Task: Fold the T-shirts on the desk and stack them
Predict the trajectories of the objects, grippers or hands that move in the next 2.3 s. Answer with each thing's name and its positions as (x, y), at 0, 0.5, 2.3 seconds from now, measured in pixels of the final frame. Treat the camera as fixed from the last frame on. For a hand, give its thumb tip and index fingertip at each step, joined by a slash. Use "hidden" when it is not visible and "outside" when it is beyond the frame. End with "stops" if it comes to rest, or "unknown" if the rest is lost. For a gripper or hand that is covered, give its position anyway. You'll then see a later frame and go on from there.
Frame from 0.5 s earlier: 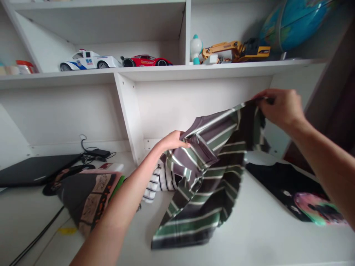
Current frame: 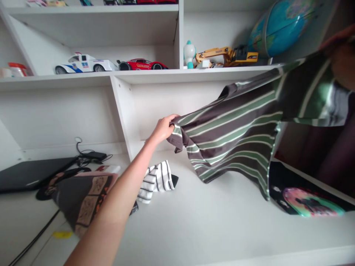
green and dark gray striped T-shirt: (236, 129) (229, 171) (211, 194)
left hand: (171, 127)/(181, 118) (161, 127)/(162, 129) (183, 165)/(181, 160)

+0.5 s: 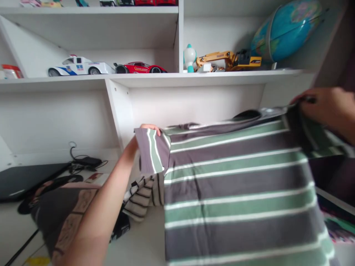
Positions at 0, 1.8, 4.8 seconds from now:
green and dark gray striped T-shirt: (236, 188) (214, 209) (214, 206)
left hand: (159, 135)/(159, 137) (183, 174)/(181, 168) (166, 149)/(168, 153)
right hand: (286, 110)/(282, 109) (206, 256)/(195, 257) unknown

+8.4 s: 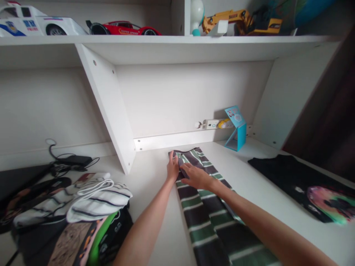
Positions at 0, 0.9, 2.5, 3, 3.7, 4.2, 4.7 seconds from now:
green and dark gray striped T-shirt: (205, 201) (210, 200) (214, 209) (217, 218) (207, 195) (205, 192) (217, 153)
left hand: (177, 157)/(175, 152) (183, 165)/(181, 159) (201, 187)/(196, 173) outside (183, 172)/(183, 171) (177, 171)/(177, 167) (184, 143)/(184, 139)

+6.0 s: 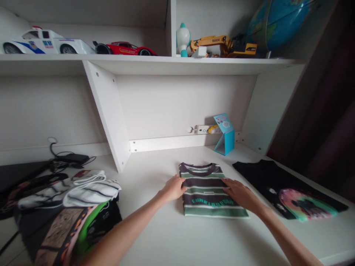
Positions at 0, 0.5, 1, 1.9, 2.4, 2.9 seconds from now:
green and dark gray striped T-shirt: (206, 190) (211, 192) (272, 186) (284, 183) (274, 182) (260, 179)
left hand: (187, 189)/(187, 184) (191, 191)/(188, 178) (247, 186)/(241, 164) (271, 192)/(258, 176) (226, 199)/(227, 193) (209, 200)/(214, 199)
right hand: (225, 189)/(222, 180) (227, 189)/(228, 188) (282, 176)/(276, 166) unknown

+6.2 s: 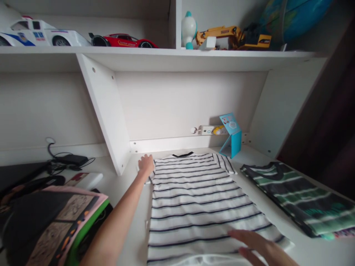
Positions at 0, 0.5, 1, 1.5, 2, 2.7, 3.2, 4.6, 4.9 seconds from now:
white T-shirt with thin black stripes: (200, 199) (197, 196) (198, 200) (195, 200) (197, 205) (199, 214) (201, 218) stops
right hand: (242, 251)/(227, 229) (225, 208)/(223, 190) (209, 261)/(195, 238) (193, 232)/(186, 231) outside/(146, 255) (261, 212)/(264, 217) (250, 203)/(257, 212) (248, 199)/(243, 194) (249, 199)/(244, 194)

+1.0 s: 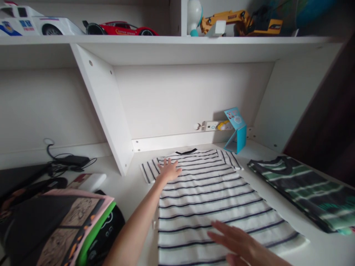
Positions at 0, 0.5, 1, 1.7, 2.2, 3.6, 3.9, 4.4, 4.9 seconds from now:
white T-shirt with thin black stripes: (208, 198) (211, 198) (210, 205) (210, 202) (212, 203) (211, 202) (212, 203) (211, 203) (219, 209)
right hand: (226, 262)/(209, 239) (208, 234)/(200, 233) outside/(160, 260) (275, 208)/(277, 213) (263, 199)/(270, 209) (260, 196)/(254, 191) (262, 196)/(255, 190) (269, 202)/(265, 200) (276, 207)/(274, 209)

